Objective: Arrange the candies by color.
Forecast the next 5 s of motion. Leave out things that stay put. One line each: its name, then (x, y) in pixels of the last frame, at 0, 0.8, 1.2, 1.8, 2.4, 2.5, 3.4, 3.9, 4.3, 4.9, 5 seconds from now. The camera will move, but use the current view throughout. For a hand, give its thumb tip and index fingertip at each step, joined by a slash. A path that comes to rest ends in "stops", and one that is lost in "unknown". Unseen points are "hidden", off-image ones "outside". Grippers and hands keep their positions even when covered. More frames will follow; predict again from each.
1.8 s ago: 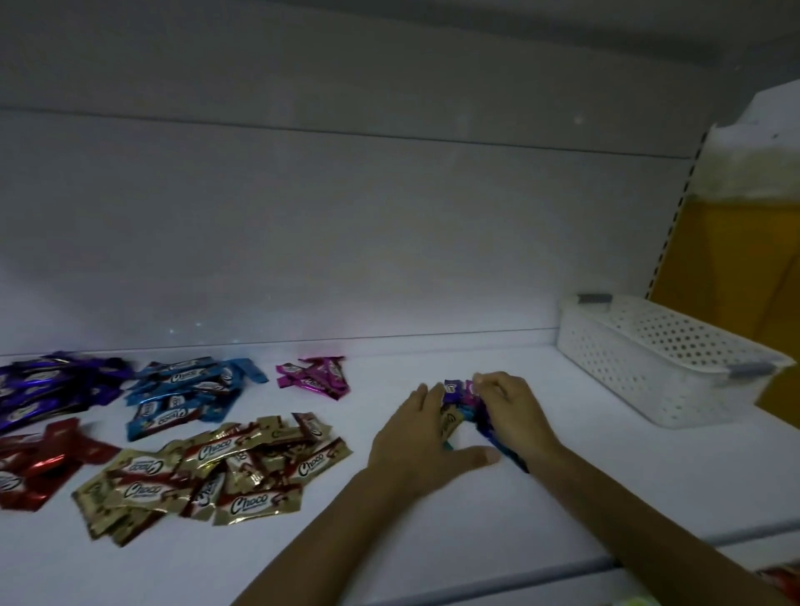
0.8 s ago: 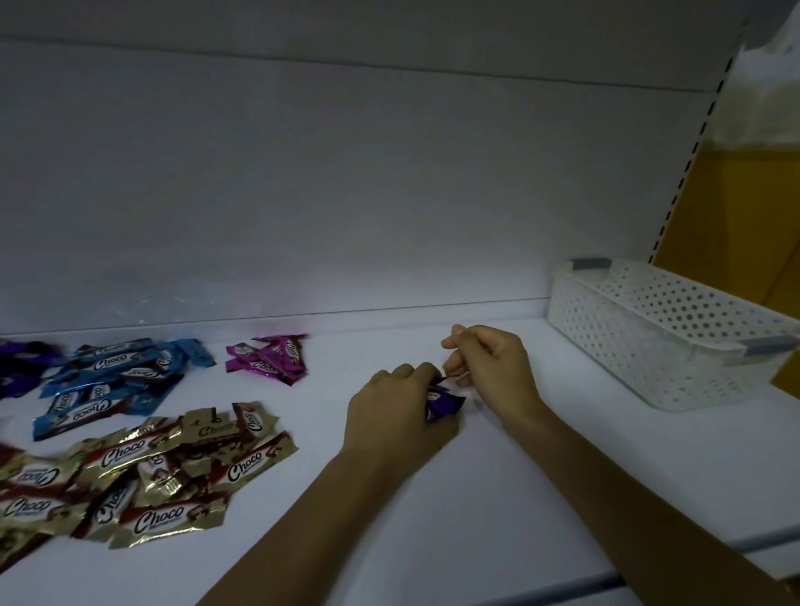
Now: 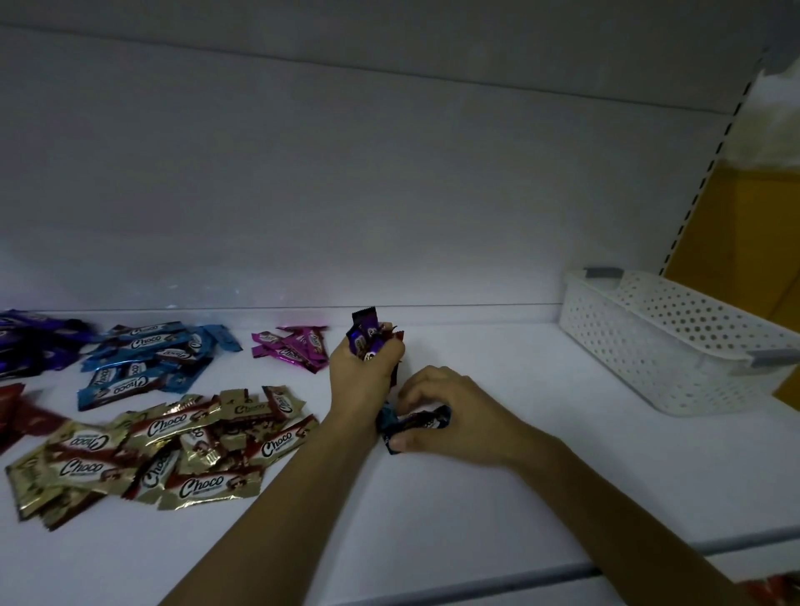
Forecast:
bunch of mixed candies: (372, 339) (368, 353) (365, 337) (213, 310) outside outside outside outside outside outside outside
purple candy: hidden (460, 369) (415, 332) (265, 256) (22, 311) (10, 308) hidden hidden hidden hidden hidden
blue candy: hidden (433, 354) (388, 349) (116, 366) outside outside outside (148, 306) hidden hidden hidden
blue candy: hidden hidden hidden hidden hidden hidden hidden (12, 310) outside hidden hidden
left hand: (398, 346)/(393, 343) (398, 330)/(393, 341) (389, 307)/(406, 324) (232, 273)/(261, 286) outside outside outside outside/(5, 315) outside outside outside
right hand: (386, 444)/(395, 413) (428, 361)/(445, 364) (391, 323)/(376, 320) (232, 240)/(224, 244) outside outside outside (140, 299)/(151, 295) outside/(4, 314) (129, 303)/(165, 290) (42, 303)/(82, 298)

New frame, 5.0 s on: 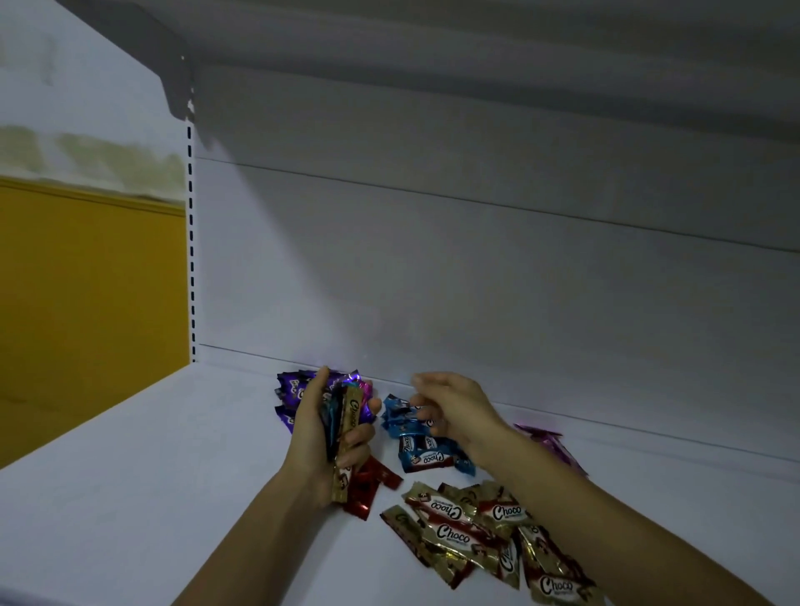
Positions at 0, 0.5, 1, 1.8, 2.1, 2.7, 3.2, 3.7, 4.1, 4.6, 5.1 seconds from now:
bunch of mixed candies: (345, 419) (361, 449) (371, 430) (347, 419) (351, 430) (508, 474) (575, 492) (434, 450) (421, 454) (475, 438) (533, 442)
gold-brown Choco candy: (349, 419) (379, 428) (495, 474) hidden hidden hidden hidden hidden hidden hidden hidden
gold-brown Choco candy: hidden hidden (349, 495) (350, 471) (363, 470) (596, 490) hidden hidden hidden hidden hidden
blue candy: hidden hidden (382, 416) (350, 408) (350, 422) (514, 472) (584, 486) (459, 377) hidden hidden hidden
pink candy: hidden hidden hidden hidden hidden hidden hidden (446, 443) (432, 451) (518, 388) (560, 446)
purple candy: hidden hidden hidden hidden hidden (528, 460) (487, 436) (448, 413) (444, 418) (491, 428) (552, 433)
left hand: (333, 367)/(373, 397) (398, 405)/(410, 414) (382, 394)/(400, 426) (345, 379)/(374, 400) (370, 391)/(384, 409) (527, 438)/(547, 467) (597, 443)/(625, 471) (439, 408)/(473, 445) (418, 407)/(462, 442) (475, 409)/(512, 437) (545, 418)/(561, 440)
right hand: (409, 381)/(416, 378) (382, 409)/(394, 398) (478, 460)/(479, 445) (359, 468)/(342, 438) (370, 465)/(355, 445) (600, 496)/(586, 484) (579, 473)/(582, 444) (470, 371)/(477, 371) (430, 425)/(432, 420) (530, 379)/(526, 380) (557, 435)/(585, 440)

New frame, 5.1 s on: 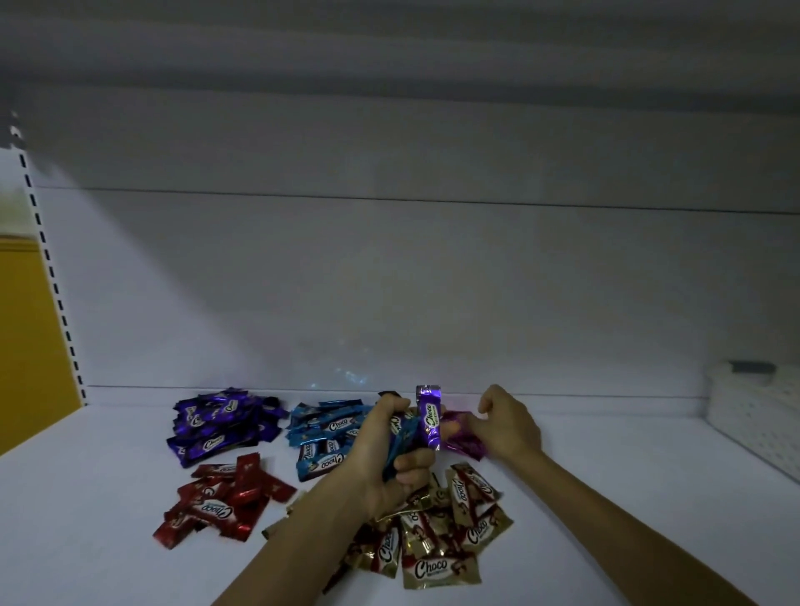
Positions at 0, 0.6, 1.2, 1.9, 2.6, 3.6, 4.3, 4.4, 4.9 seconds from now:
bunch of mixed candies: (411, 429) (262, 385) (121, 464) (127, 474) (115, 480) (258, 434) hidden hidden hidden
purple candy: (429, 416) (342, 369) (219, 393) (194, 391) hidden hidden hidden hidden hidden
left hand: (417, 403)/(442, 421) (280, 383)/(307, 388) (129, 442)/(148, 465) (136, 444)/(142, 444) (69, 426)/(158, 424) (287, 427)/(268, 392) (166, 483)/(135, 429) (162, 481)/(148, 433) (445, 600)/(420, 479)
right hand: (458, 414)/(480, 415) (341, 356)/(341, 364) (221, 381)/(230, 385) (202, 383)/(195, 382) (107, 492)/(112, 475) (281, 403)/(289, 418) (226, 387)/(235, 382) (236, 388)/(239, 386) (465, 462)/(464, 474)

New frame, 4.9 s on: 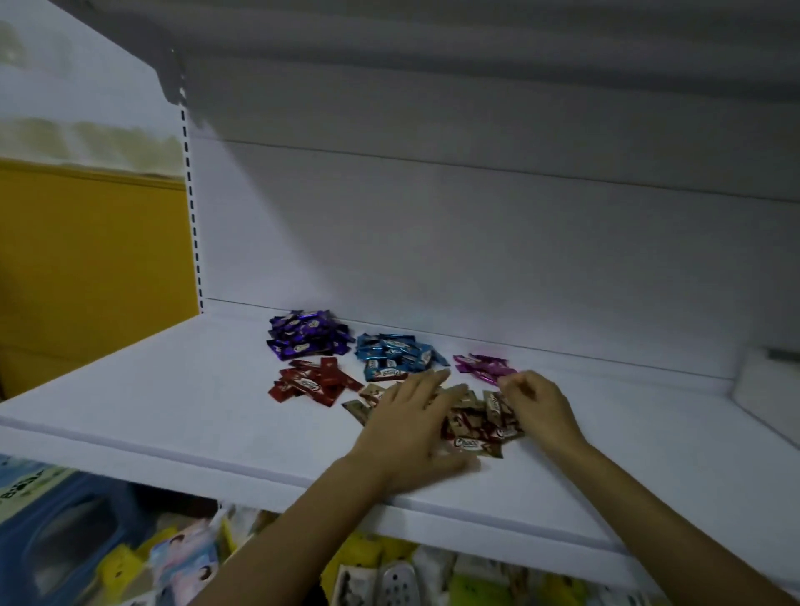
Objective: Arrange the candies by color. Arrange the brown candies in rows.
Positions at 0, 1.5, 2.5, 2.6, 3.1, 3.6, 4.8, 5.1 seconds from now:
bunch of gold-brown Choco candies: (465, 421) (528, 363) (643, 388) (645, 390) (645, 385) (643, 384) (630, 380) (632, 379)
gold-brown Choco candy: hidden (564, 345) (698, 417) (698, 417) (656, 388) (656, 385) (681, 379) (681, 379)
gold-brown Choco candy: hidden hidden (645, 362) (647, 362) (652, 363) (651, 361) (663, 396) (656, 394)
left hand: (477, 456)/(466, 380) (545, 333)/(552, 340) (646, 358)/(659, 372) (648, 361)/(662, 374) (650, 357)/(659, 366) (651, 354)/(664, 368) (638, 349)/(643, 356) (638, 350)/(648, 355)
right hand: (501, 380)/(499, 390) (579, 349)/(573, 342) (740, 424)/(733, 418) (737, 421)/(727, 415) (650, 400)/(646, 382) (651, 400)/(644, 381) (677, 391)/(673, 387) (669, 389)/(663, 384)

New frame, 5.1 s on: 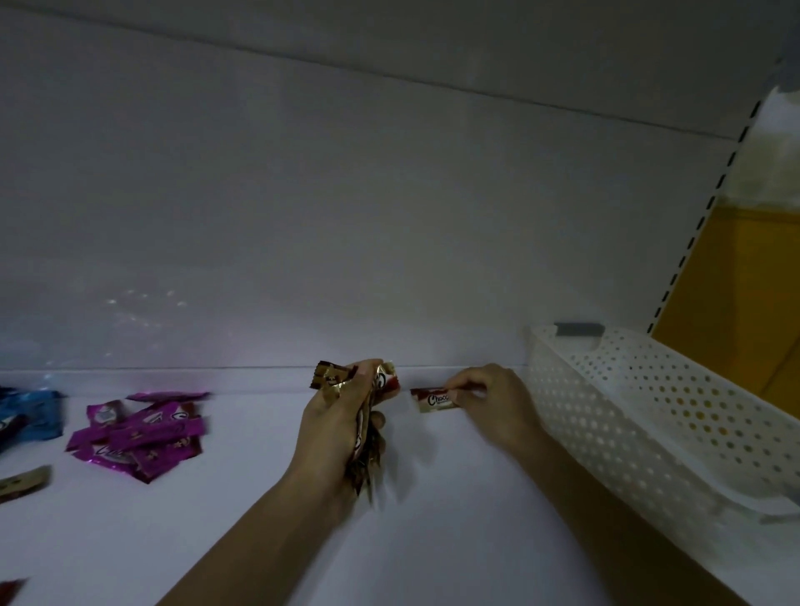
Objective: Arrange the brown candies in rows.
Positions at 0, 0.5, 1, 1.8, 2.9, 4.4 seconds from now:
gold-brown Choco candy: (384, 382) (387, 384) (390, 386) (391, 371) (438, 446) (420, 417)
left hand: (372, 363)/(390, 368) (374, 367)/(392, 367) (377, 367)/(395, 368) (388, 365)/(410, 372) (382, 368)/(402, 367) (378, 365)/(395, 363)
right hand: (449, 393)/(441, 388) (435, 394)/(433, 386) (436, 390)/(424, 385) (422, 366)/(419, 373) (434, 441)/(437, 425) (407, 395)/(421, 409)

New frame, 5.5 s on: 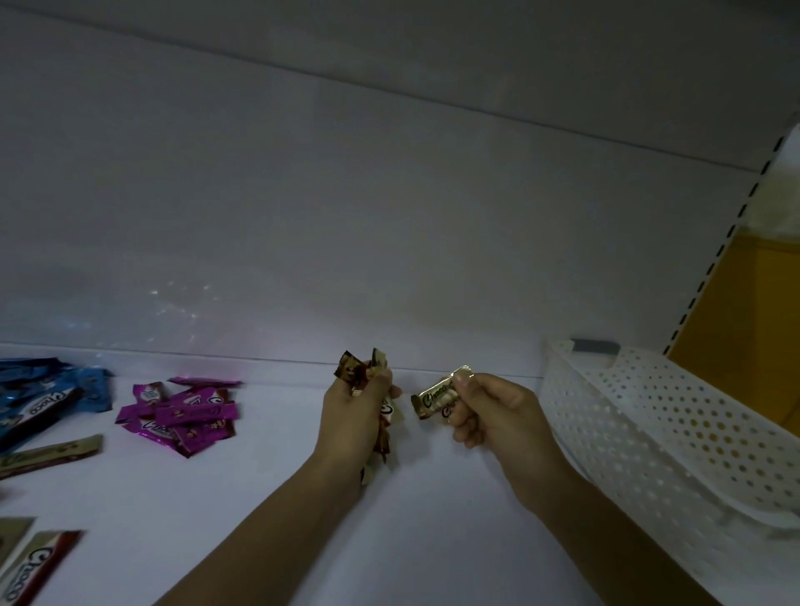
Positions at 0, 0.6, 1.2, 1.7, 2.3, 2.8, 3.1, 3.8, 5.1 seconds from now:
bunch of gold-brown Choco candies: (374, 405) (385, 408) (388, 407) (391, 409) (405, 424) (407, 429) (405, 423) stops
gold-brown Choco candy: (441, 392) (468, 433) (457, 418) stops
gold-brown Choco candy: hidden hidden hidden hidden (449, 384) (459, 400) (469, 423) (462, 455) (459, 429)
left hand: (384, 369)/(392, 380) (396, 369)/(402, 385) (398, 370)/(405, 382) (405, 378)/(417, 386) (427, 391)/(439, 392) (429, 398)/(440, 400) (427, 393)/(436, 392) stops
right hand: (457, 375)/(441, 392) (470, 423)/(469, 422) (455, 412)/(456, 404) (449, 415)/(451, 406) (466, 376)/(459, 382) (456, 407)/(452, 395) (477, 412)/(479, 416) (466, 431)/(464, 437) (451, 428)/(447, 417)

